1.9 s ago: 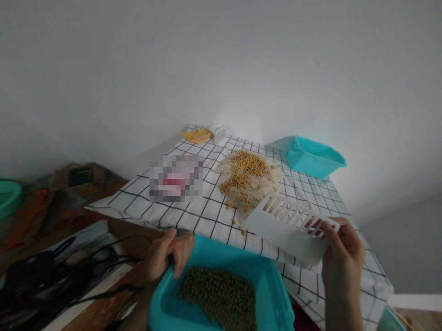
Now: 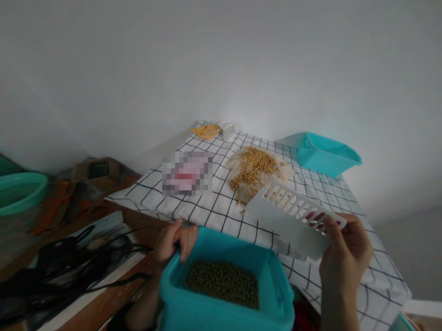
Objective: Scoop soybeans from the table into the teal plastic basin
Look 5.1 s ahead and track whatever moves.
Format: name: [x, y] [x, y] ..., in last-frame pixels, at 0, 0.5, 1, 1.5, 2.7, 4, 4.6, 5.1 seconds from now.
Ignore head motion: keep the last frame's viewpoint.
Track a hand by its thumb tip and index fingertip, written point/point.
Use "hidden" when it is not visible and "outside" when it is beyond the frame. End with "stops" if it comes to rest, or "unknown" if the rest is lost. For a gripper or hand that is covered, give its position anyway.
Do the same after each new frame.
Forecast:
white slotted plastic scraper: [294, 218] [290, 222] [289, 216] [287, 215] [296, 216] [278, 214] [272, 219] [277, 210]
right hand: [326, 217]/[328, 223] [320, 217]/[322, 226] [319, 211]/[320, 215] [316, 211]/[316, 217] [327, 213]/[330, 219] [307, 210]/[307, 217] [303, 211]/[304, 220] [305, 206]/[306, 213]

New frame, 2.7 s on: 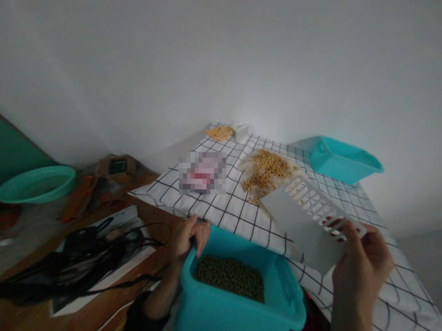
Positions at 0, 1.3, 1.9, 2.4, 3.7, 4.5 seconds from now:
white slotted plastic scraper: [311, 222] [293, 219] [287, 223] [291, 215] [304, 218] [301, 220]
right hand: [346, 221]/[349, 228] [325, 216]/[324, 224] [320, 217]/[321, 227] [323, 213]/[322, 219] [338, 220]/[339, 229] [335, 217]/[335, 226]

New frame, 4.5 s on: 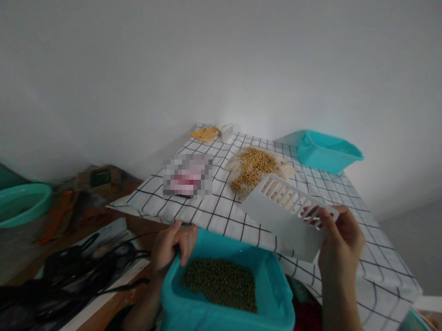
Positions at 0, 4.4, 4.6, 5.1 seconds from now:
white slotted plastic scraper: [289, 214] [315, 226] [323, 212] [328, 210]
teal plastic basin with beans: [226, 281] [231, 283] [243, 285] [250, 289]
left hand: [179, 221]/[184, 269] [180, 223]/[182, 268] [191, 226]/[192, 272] [196, 226]/[199, 273]
right hand: [320, 208]/[321, 217] [337, 235]/[334, 231] [343, 228]/[343, 223] [347, 227]/[349, 226]

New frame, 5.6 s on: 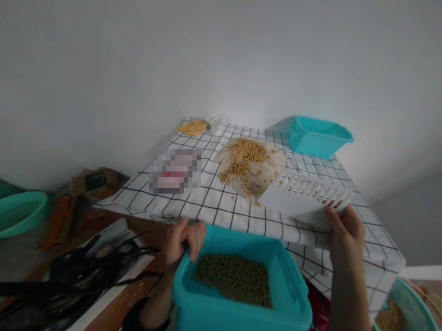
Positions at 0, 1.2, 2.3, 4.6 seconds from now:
white slotted plastic scraper: [305, 196] [275, 210] [340, 202] [342, 210]
teal plastic basin with beans: [239, 279] [231, 279] [220, 274] [239, 273]
left hand: [183, 220]/[189, 263] [176, 220]/[181, 267] [170, 219]/[176, 266] [187, 218]/[195, 260]
right hand: [327, 206]/[327, 203] [302, 214]/[299, 207] [355, 220]/[360, 217] [366, 226]/[365, 226]

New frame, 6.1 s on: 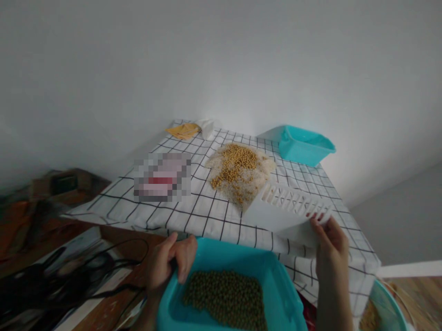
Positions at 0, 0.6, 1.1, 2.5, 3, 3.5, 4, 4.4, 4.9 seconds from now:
white slotted plastic scraper: [287, 211] [282, 173] [250, 150] [223, 175] [258, 161] [250, 181] [256, 188] [265, 201] [261, 204]
teal plastic basin with beans: [229, 291] [219, 270] [207, 265] [203, 273] [205, 276] [207, 276] [207, 279] stops
pile of soybeans: [238, 166] [238, 166] [234, 174] [231, 182] [227, 180] [225, 169] [228, 168] stops
left hand: [176, 235]/[180, 286] [162, 229]/[168, 280] [151, 230]/[159, 275] [148, 226]/[152, 272] [151, 229]/[157, 274] stops
right hand: [311, 220]/[310, 218] [302, 182]/[300, 178] [268, 154]/[267, 150] [240, 167]/[240, 164] [277, 166]/[277, 160] [269, 185]/[268, 178] [277, 192]/[276, 183] [287, 206]/[284, 198] [283, 212]/[281, 203]

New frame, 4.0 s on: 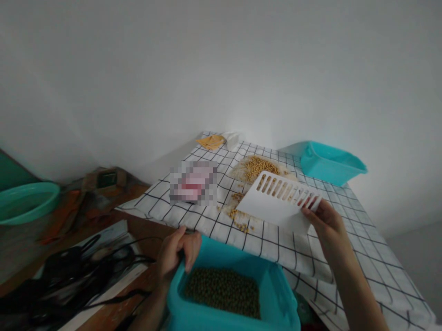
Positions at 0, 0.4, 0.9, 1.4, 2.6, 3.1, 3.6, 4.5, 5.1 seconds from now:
white slotted plastic scraper: [280, 201] [288, 216] [284, 219] [290, 217] [277, 218] [280, 214] [288, 209] [292, 197] [330, 226]
teal plastic basin with beans: [230, 288] [231, 290] [230, 291] [230, 292] [221, 290] [220, 289] [221, 287] [232, 291] [236, 295]
left hand: [185, 227]/[186, 273] [187, 228]/[188, 272] [186, 228]/[188, 274] [184, 228]/[186, 274] [175, 227]/[177, 273] [174, 226]/[176, 273] [174, 226]/[175, 272] [187, 228]/[187, 276] [190, 229]/[191, 276]
right hand: [303, 209]/[301, 199] [313, 225]/[309, 216] [308, 231]/[306, 221] [313, 229]/[312, 220] [297, 227]/[297, 217] [302, 225]/[301, 217] [305, 218]/[306, 212] [308, 207]/[311, 204] [350, 247]/[354, 246]

